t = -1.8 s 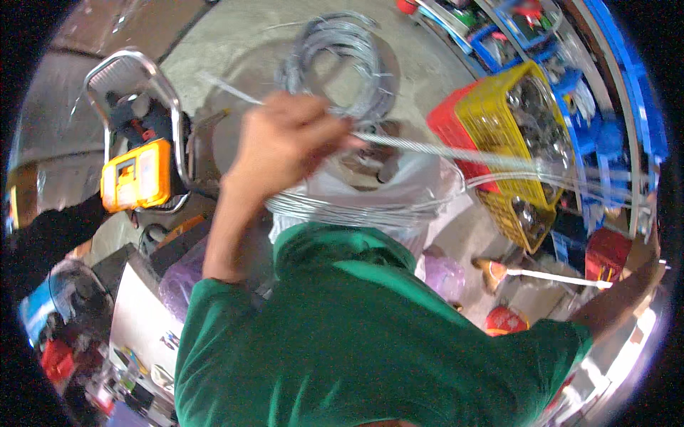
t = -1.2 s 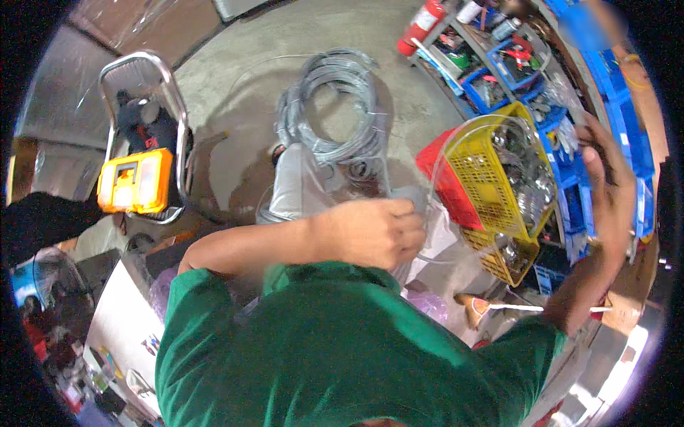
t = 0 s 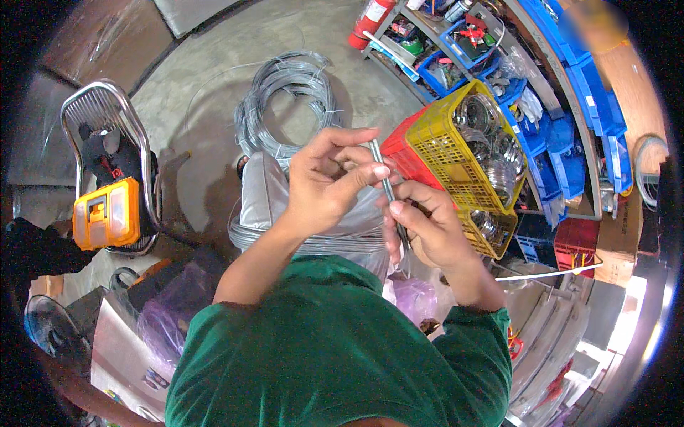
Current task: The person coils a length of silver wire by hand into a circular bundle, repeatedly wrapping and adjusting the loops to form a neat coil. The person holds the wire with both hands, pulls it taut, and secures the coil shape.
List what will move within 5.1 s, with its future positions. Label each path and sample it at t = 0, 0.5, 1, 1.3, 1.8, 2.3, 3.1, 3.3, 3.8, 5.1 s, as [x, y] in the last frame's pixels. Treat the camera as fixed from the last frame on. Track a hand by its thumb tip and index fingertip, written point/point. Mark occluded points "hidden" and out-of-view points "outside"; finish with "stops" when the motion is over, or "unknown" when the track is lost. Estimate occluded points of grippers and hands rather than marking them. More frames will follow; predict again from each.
length of silver wire: [385, 181] [405, 172] hidden outside [391, 93] outside hidden hidden [232, 69] [397, 161]
left hand: [379, 171]/[372, 130] [388, 179]/[383, 168] unknown
right hand: [396, 199]/[379, 208] [420, 181]/[423, 173] [370, 93]/[357, 76] [351, 164]/[342, 139] [442, 98]/[466, 76] [383, 52]/[373, 37] [372, 40]/[367, 40] [308, 171]/[309, 161] [346, 209]/[350, 189] [394, 170]/[388, 139]

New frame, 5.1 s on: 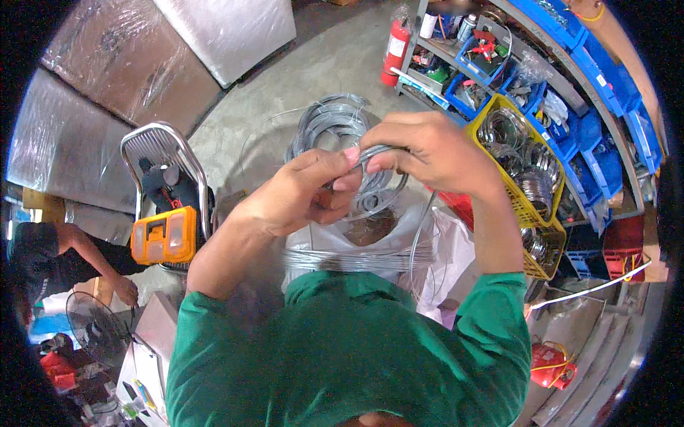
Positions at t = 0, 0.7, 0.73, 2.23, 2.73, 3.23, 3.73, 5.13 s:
length of silver wire: [372, 162] [369, 193] [371, 194] [361, 214] [359, 148] [351, 176] [341, 186] [301, 144]
left hand: [350, 140]/[339, 189] [380, 247]/[363, 235] [382, 252]/[365, 237] [308, 178]/[296, 224] [376, 191]/[356, 188] [370, 207]/[355, 210] [352, 206]/[331, 215] [260, 135]/[276, 166]
right hand: [372, 170]/[368, 148] [348, 255]/[340, 244] [352, 259]/[344, 249] [415, 172]/[413, 162] [353, 220]/[349, 214] [365, 226]/[374, 216] [381, 229]/[392, 220] [382, 215]/[375, 207]

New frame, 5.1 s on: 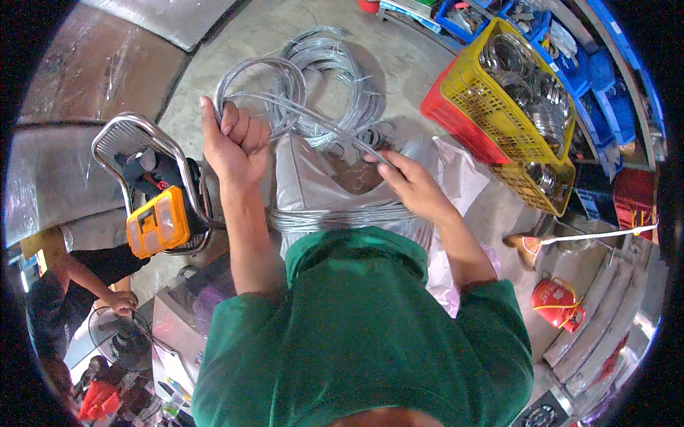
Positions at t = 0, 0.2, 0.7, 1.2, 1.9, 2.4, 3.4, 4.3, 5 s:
length of silver wire: [262, 98] [291, 103] [333, 129] [335, 121] [320, 112] [324, 121] [320, 124] [310, 123] [311, 118]
left hand: [210, 101]/[236, 132] [218, 104]/[240, 143] [266, 122]/[283, 165] [276, 127]/[301, 165] [265, 115]/[289, 150] [268, 109]/[287, 150] [254, 151]/[307, 147] [256, 153]/[304, 150] [273, 134]/[312, 131]
right hand: [379, 165]/[369, 154] [376, 170]/[378, 162] [387, 132]/[369, 137] [352, 147]/[334, 149] [344, 160]/[339, 174] [367, 187]/[373, 190] [346, 156]/[332, 144] [338, 151]/[335, 138] [340, 152]/[339, 141]

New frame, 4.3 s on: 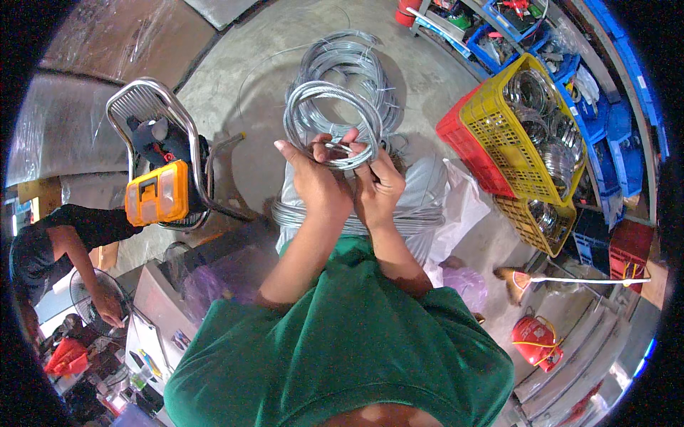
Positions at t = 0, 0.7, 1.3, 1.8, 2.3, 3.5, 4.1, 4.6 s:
length of silver wire: [333, 124] [335, 119] [345, 127] [366, 136] [367, 169] [369, 206] [370, 194] [369, 192]
left hand: [274, 143]/[322, 150] [294, 128]/[333, 133] [307, 126]/[327, 150] [325, 133]/[339, 164] [355, 158]/[352, 184] [359, 169]/[361, 186] [349, 153]/[359, 160] [343, 155]/[353, 155]
right hand: [355, 156]/[355, 143] [357, 158]/[358, 147] [350, 175]/[345, 164] [348, 174]/[346, 159] [359, 189]/[356, 181] [387, 168]/[393, 158] [395, 172]/[387, 168] [392, 180]/[384, 170]

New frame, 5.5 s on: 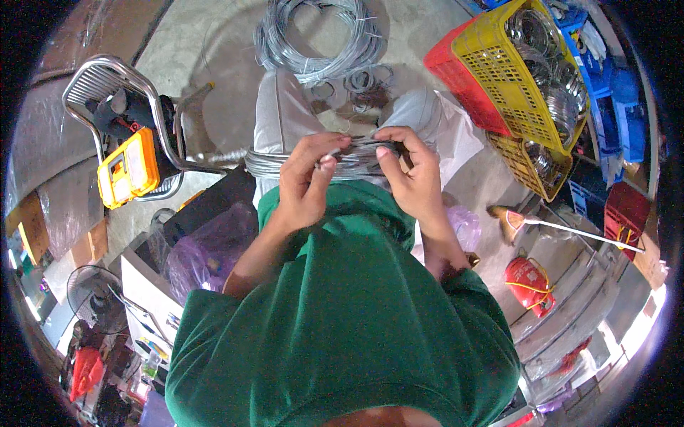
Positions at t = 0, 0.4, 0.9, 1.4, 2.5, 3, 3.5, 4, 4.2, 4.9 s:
length of silver wire: [358, 152] [350, 157] [352, 137] [352, 120] [343, 148] [368, 194] [364, 161] [352, 153] [349, 157] [360, 188]
left hand: [330, 156]/[343, 141] [323, 143]/[335, 138] [350, 146]/[326, 118] [315, 147]/[331, 120] [321, 146]/[339, 138] [343, 198]/[365, 187] [343, 156]/[357, 144] [337, 138]/[355, 134] [332, 142]/[353, 141] [344, 156]/[343, 167]
right hand: [379, 151]/[380, 137] [373, 166]/[378, 153] [368, 140]/[373, 130] [370, 122]/[373, 119] [358, 150]/[366, 140] [386, 207]/[390, 190] [385, 167]/[386, 155] [375, 154]/[369, 137] [364, 153]/[366, 143] [361, 159]/[362, 158]

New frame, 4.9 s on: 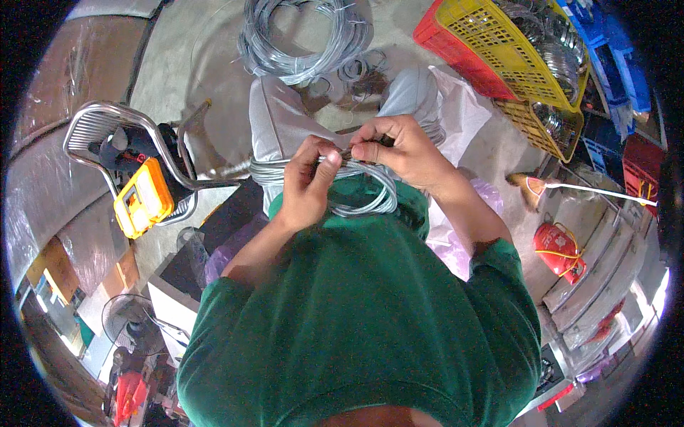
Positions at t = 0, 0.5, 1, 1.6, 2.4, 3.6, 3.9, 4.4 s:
length of silver wire: [358, 184] [357, 178] [358, 191] [352, 191] [372, 208] [361, 172] [359, 128] [344, 95]
left hand: [336, 154]/[338, 164] [343, 136]/[346, 148] [357, 155]/[355, 149] [354, 166]/[363, 150] [385, 210]/[371, 188] [359, 159]/[364, 141] [327, 92]/[344, 91] [295, 78]/[306, 75]
right hand: [353, 154]/[354, 153] [370, 157]/[358, 143] [376, 172]/[368, 161] [376, 165]/[368, 157] [394, 195]/[397, 183] [387, 156]/[384, 141] [382, 123]/[381, 118] [363, 78]/[357, 75]

